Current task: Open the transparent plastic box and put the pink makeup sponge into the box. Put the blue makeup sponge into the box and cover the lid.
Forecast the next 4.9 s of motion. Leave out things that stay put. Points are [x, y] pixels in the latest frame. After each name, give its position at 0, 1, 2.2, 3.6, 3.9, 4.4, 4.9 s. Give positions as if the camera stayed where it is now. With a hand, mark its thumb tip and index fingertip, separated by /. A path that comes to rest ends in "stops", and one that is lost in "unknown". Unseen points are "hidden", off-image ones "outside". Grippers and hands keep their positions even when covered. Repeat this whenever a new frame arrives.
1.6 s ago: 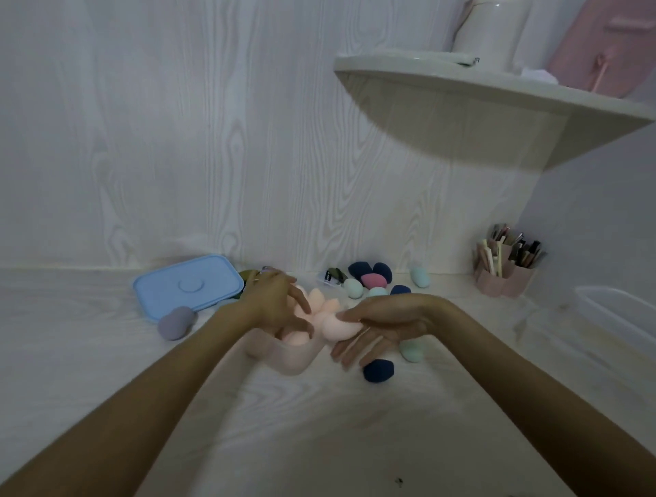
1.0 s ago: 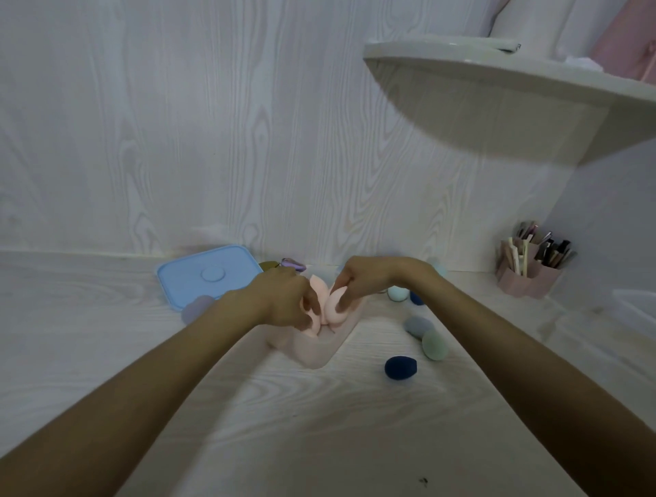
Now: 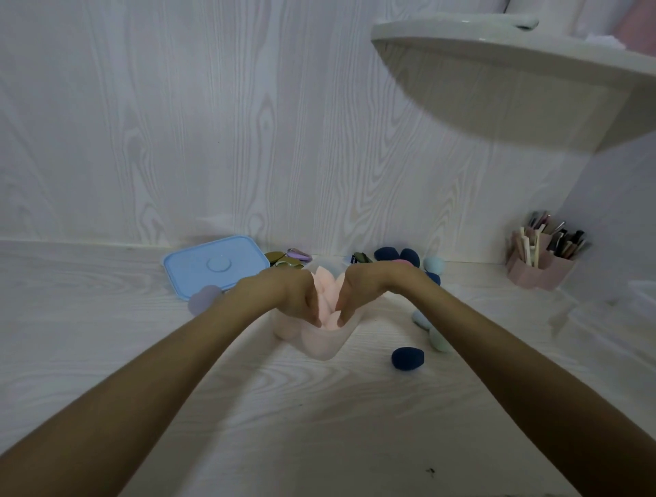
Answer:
clear plastic tub: [320, 326] [355, 323] [349, 320] stops
blue plastic lid: [217, 264] [217, 264] [221, 262] [169, 266] [163, 253] [160, 319] [161, 319]
pale pink makeup sponge: [333, 320] [368, 316] hidden hidden hidden hidden [344, 313]
light blue makeup sponge: hidden hidden [280, 298] [280, 298] [280, 298] [286, 302] [339, 245]
lavender makeup sponge: [205, 299] [205, 299] [205, 302] [296, 356] [296, 356] [296, 356] [296, 349]
left hand: [323, 322]/[312, 309] [336, 312]/[338, 304] [210, 275]/[210, 253] [213, 285]/[195, 257] [191, 247]/[186, 241] [222, 328]/[191, 316] [304, 371]/[305, 333]
right hand: [337, 318]/[338, 288] [362, 299]/[371, 306] [287, 266]/[283, 273] [256, 269]/[252, 277] [276, 277]/[259, 280] [273, 296]/[280, 281] [339, 248]/[335, 234]

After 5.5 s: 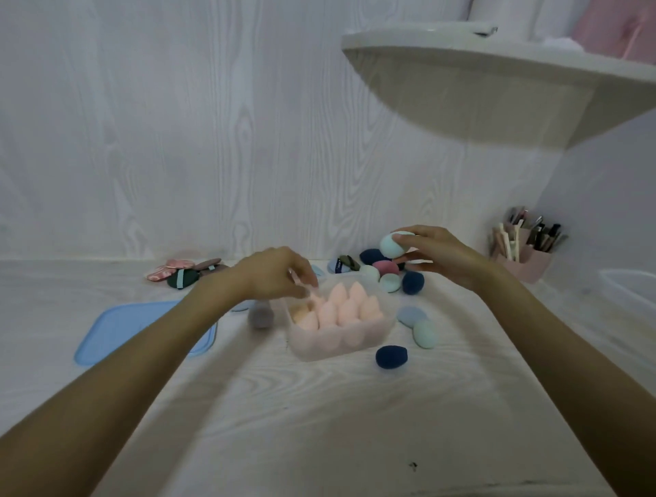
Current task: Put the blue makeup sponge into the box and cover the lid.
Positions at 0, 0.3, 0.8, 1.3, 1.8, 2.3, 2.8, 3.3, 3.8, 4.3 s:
light blue makeup sponge: [394, 245] [411, 217] [353, 273] [316, 297] [325, 312] [309, 312] [297, 321] [296, 333] stops
left hand: [306, 296]/[315, 288] [318, 324]/[328, 315] [305, 314]/[303, 296] [304, 322]/[293, 303] [302, 319]/[300, 308] [300, 311]/[293, 291] [301, 307]/[289, 287] [304, 314]/[294, 275] [297, 302]/[309, 297] [301, 292]/[310, 289]
right hand: [395, 238]/[387, 237] [414, 208]/[401, 208] [350, 277]/[345, 275] [320, 287]/[316, 297] [313, 307]/[322, 319] [300, 312]/[309, 314] [301, 315]/[296, 312] [300, 316]/[311, 310] [325, 304]/[311, 310] [345, 289]/[339, 288]

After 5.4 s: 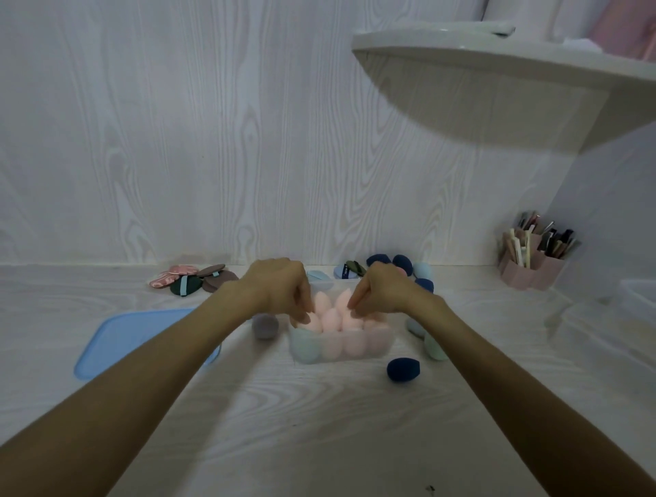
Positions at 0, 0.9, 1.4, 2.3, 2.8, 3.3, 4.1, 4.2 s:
blue plastic lid: [146, 342] [147, 343] [190, 263] [345, 300] [346, 304] stops
left hand: [312, 317]/[310, 306] [109, 324]/[88, 333] [157, 242]/[140, 230] [299, 301]/[295, 302] [297, 303]/[286, 307] [286, 308]/[288, 308] [338, 301]/[319, 276] [340, 302]/[319, 275]
right hand: [355, 311]/[350, 301] [208, 328]/[226, 324] [260, 263]/[261, 258] [384, 291]/[391, 284] [391, 302]/[392, 287] [397, 310]/[395, 301] [372, 297]/[372, 274] [375, 298]/[373, 274]

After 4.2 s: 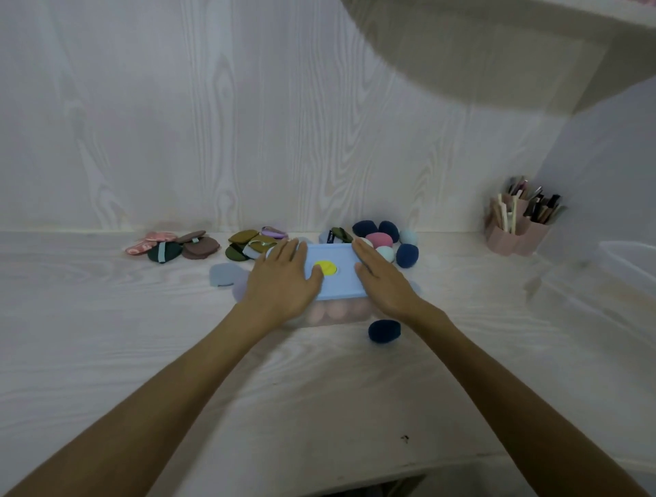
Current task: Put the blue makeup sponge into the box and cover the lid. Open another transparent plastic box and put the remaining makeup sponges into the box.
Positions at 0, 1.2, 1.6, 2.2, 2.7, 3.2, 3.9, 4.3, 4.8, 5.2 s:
clear plastic tub: [330, 302] [64, 258] outside [37, 233] [41, 229] [71, 240] stops
blue plastic lid: [326, 271] [5, 214] outside [25, 204] [34, 205] [60, 201] stops
light blue makeup sponge: hidden [37, 277] outside [21, 252] hidden hidden hidden hidden hidden hidden
clear box with white-rimmed lid: outside outside outside outside outside outside outside [626, 220] [307, 255] [328, 261]
left hand: [321, 265]/[301, 239] outside/[9, 250] outside [5, 222]/outside [11, 197]/[12, 201] [402, 244]/[414, 245] [631, 273]/[604, 259] [560, 201]/[541, 210] [302, 246]/[279, 231] [334, 260]/[287, 231]
right hand: [358, 262]/[356, 238] [162, 219]/[166, 233] [81, 240]/[86, 256] [119, 222]/[128, 230] [192, 194]/[186, 218] [481, 249]/[464, 246] outside [635, 238]/[612, 196] [308, 266]/[322, 234] [349, 255]/[358, 234]

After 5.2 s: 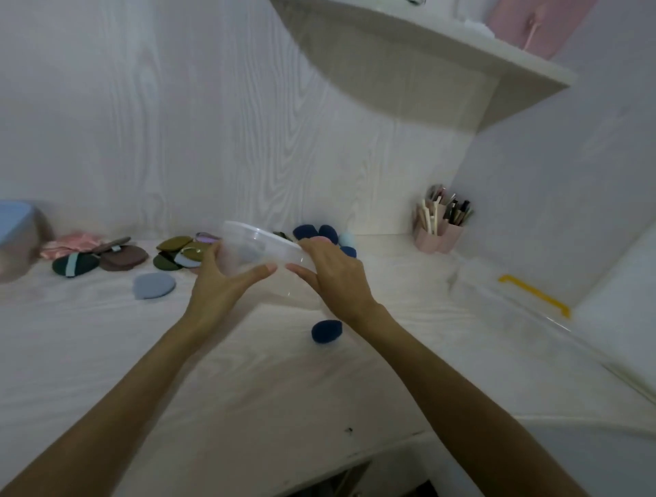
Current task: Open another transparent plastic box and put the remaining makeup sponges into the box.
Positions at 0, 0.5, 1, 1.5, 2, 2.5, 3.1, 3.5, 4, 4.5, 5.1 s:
clear box with white-rimmed lid: [271, 265] [269, 273] [276, 269] [285, 270] [291, 273] [289, 272] [318, 279] [320, 281] [264, 254] [274, 258] [243, 243]
clear case with yellow handle: [523, 318] [523, 318] [523, 318] [523, 318] [462, 298] [415, 275] [423, 268] stops
pale pink makeup sponge: hidden hidden hidden hidden hidden hidden hidden [502, 257] [355, 247] [388, 257] [303, 215]
left hand: [277, 264]/[226, 237] [269, 266]/[236, 245] [277, 274]/[250, 248] [289, 288]/[245, 249] [289, 287]/[239, 245] [290, 291]/[234, 242] [305, 305]/[255, 251] [311, 319]/[263, 253] [267, 279]/[226, 245] [278, 274]/[233, 244] [250, 282]/[209, 225]
right hand: [291, 258]/[299, 238] [287, 255]/[291, 231] [301, 240]/[300, 227] [424, 266]/[460, 242] [423, 270]/[419, 252] [473, 250]/[458, 236] [484, 295]/[483, 277] [496, 260]/[513, 249] [346, 251]/[353, 240] [378, 258]/[388, 258] [295, 218]/[293, 204]

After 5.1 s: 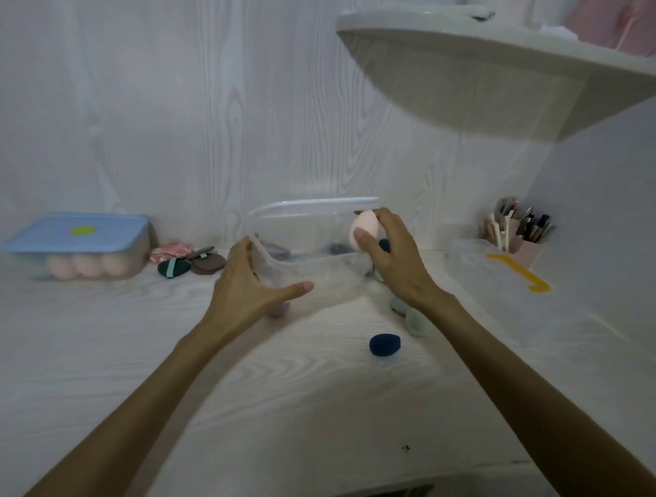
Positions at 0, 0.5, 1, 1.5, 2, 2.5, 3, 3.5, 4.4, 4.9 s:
lavender makeup sponge: [276, 306] [276, 306] [276, 306] [276, 306] [276, 306] [276, 306] [276, 306] [276, 306] [323, 223] [305, 281]
clear box with white-rimmed lid: [311, 254] [159, 312] [172, 300] [160, 289] [224, 291] [225, 293] [222, 294] [219, 293] [248, 300] [312, 299]
pale pink makeup sponge: [364, 230] [207, 232] [206, 246] [230, 223] [200, 288] [188, 295] [184, 290] [173, 295] [198, 292] [277, 286]
left hand: [313, 290]/[280, 237] [117, 378]/[111, 289] [115, 295]/[112, 271] [113, 281]/[103, 261] [172, 268]/[170, 253] [157, 274]/[153, 238] [190, 291]/[166, 246] [174, 294]/[145, 248] [207, 291]/[189, 238] [284, 289]/[277, 250]
right hand: [356, 232]/[355, 218] [195, 231]/[201, 232] [198, 241]/[202, 241] [221, 223]/[226, 216] [189, 296]/[196, 274] [184, 302]/[187, 283] [196, 292]/[180, 290] [244, 229]/[231, 223] [305, 231]/[321, 224] [306, 288]/[302, 275]

